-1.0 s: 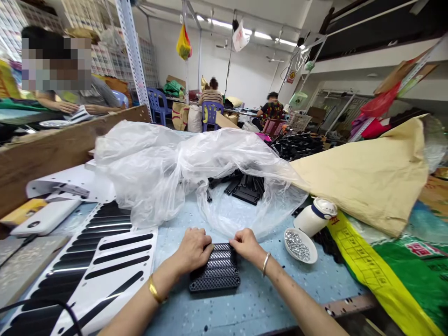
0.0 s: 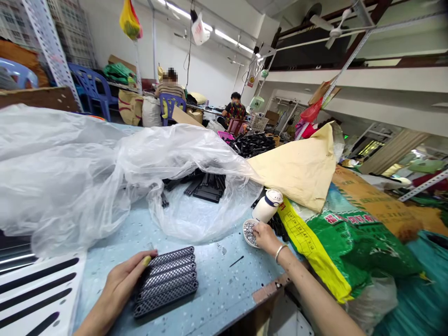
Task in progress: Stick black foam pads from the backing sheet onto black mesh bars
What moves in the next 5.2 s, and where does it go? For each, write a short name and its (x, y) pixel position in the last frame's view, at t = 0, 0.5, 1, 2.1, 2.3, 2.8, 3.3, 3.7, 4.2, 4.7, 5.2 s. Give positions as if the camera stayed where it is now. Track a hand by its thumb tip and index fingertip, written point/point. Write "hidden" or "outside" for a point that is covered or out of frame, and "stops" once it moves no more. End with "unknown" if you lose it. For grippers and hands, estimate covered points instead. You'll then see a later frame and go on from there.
pinch of small silver nuts: hidden hidden (251, 233) (164, 274) (160, 278) stops
left hand: (149, 257)/(157, 256) (142, 265)/(155, 259) (139, 262)/(152, 259) (158, 276)/(168, 271) (161, 274)/(169, 277) (152, 264)/(157, 270) (151, 262)/(156, 266) (134, 288)/(158, 266) (117, 303)/(148, 272) (110, 306)/(144, 272) (112, 307)/(148, 271)
right hand: (248, 230)/(249, 225) (251, 238)/(252, 236) (252, 232)/(249, 235) (180, 263)/(173, 259) (188, 257)/(181, 255) (191, 259)/(182, 261) (194, 260)/(184, 258) (197, 262)/(185, 257) (204, 260)/(191, 257) stops

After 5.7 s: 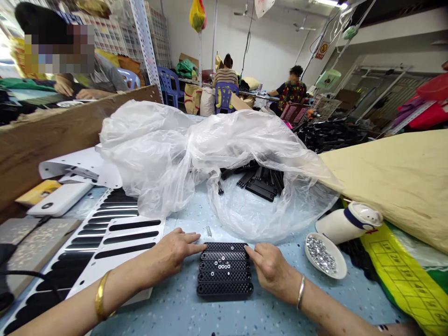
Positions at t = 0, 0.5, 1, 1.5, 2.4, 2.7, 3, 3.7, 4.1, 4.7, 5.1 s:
right hand: (259, 260)/(245, 252) (253, 255)/(245, 257) (244, 250)/(238, 253) (237, 249)/(236, 257) (243, 254)/(243, 268) (247, 255)/(241, 259) (250, 259)/(240, 255) (256, 263)/(244, 262) (260, 262)/(247, 259) (257, 262)/(245, 260) (258, 257)/(248, 252)

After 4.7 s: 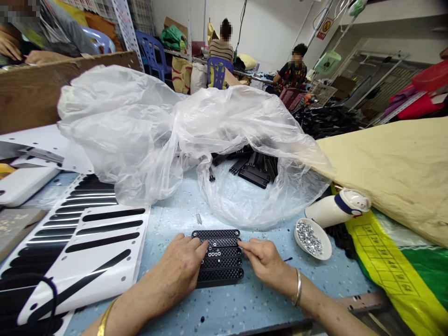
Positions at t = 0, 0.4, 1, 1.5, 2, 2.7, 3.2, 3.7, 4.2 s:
right hand: (247, 249)/(235, 248) (249, 245)/(238, 240) (241, 239)/(236, 244) (241, 239)/(238, 248) (243, 241)/(239, 251) (242, 240)/(236, 245) (251, 253)/(236, 244) (251, 258)/(237, 241) (248, 260)/(236, 242)

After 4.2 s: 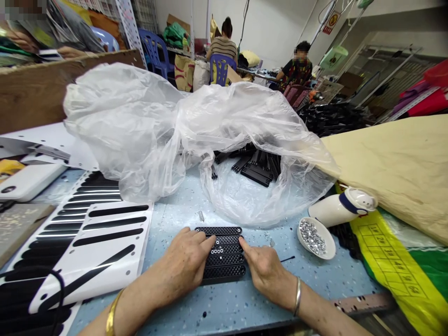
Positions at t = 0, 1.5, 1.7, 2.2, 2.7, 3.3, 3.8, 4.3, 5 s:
left hand: (201, 252)/(216, 247) (195, 232)/(198, 232) (195, 231)/(199, 236) (195, 231)/(202, 231) (188, 238)/(199, 232) (183, 247)/(198, 234) (179, 250)/(198, 233) (175, 242)/(199, 231) (169, 242)/(198, 232)
right hand: (250, 257)/(238, 239) (249, 254)/(237, 238) (249, 255)/(237, 238) (249, 255)/(237, 238) (249, 255)/(237, 237) (246, 237)/(238, 233) (237, 229)/(231, 230) stops

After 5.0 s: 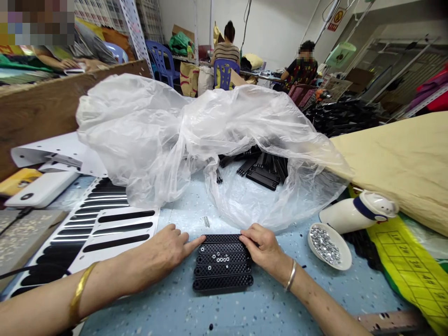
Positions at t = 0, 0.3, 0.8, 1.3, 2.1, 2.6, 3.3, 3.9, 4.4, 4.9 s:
left hand: (174, 249)/(204, 238) (194, 248)/(202, 248) (199, 240)/(207, 243) (193, 260)/(205, 256) (189, 274)/(210, 260) (184, 276)/(206, 259) (174, 285)/(202, 262) (168, 286)/(200, 260) (171, 279)/(201, 261) (176, 277)/(202, 268)
right hand: (243, 235)/(237, 238) (243, 235)/(237, 237) (243, 235)/(238, 238) (252, 243)/(243, 239) (249, 268)/(231, 260) (264, 269)/(242, 256) (267, 279)/(245, 259) (267, 276)/(246, 259) (267, 273)/(244, 257) (262, 264)/(245, 258)

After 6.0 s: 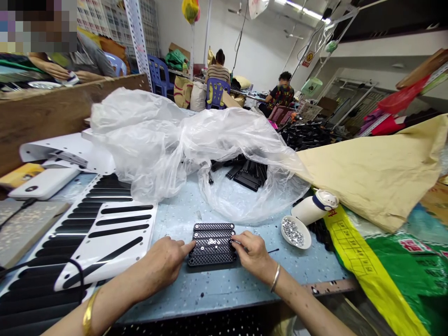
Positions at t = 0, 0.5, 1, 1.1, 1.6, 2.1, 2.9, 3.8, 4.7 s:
left hand: (175, 255)/(193, 248) (176, 255)/(195, 247) stops
right hand: (236, 241)/(230, 240) (243, 247)/(231, 244) (239, 244)/(230, 245) (238, 244)/(230, 245) (241, 244)/(232, 248) (238, 252)/(229, 247) (239, 240)/(234, 241) (231, 235)/(235, 244) (235, 238)/(233, 247)

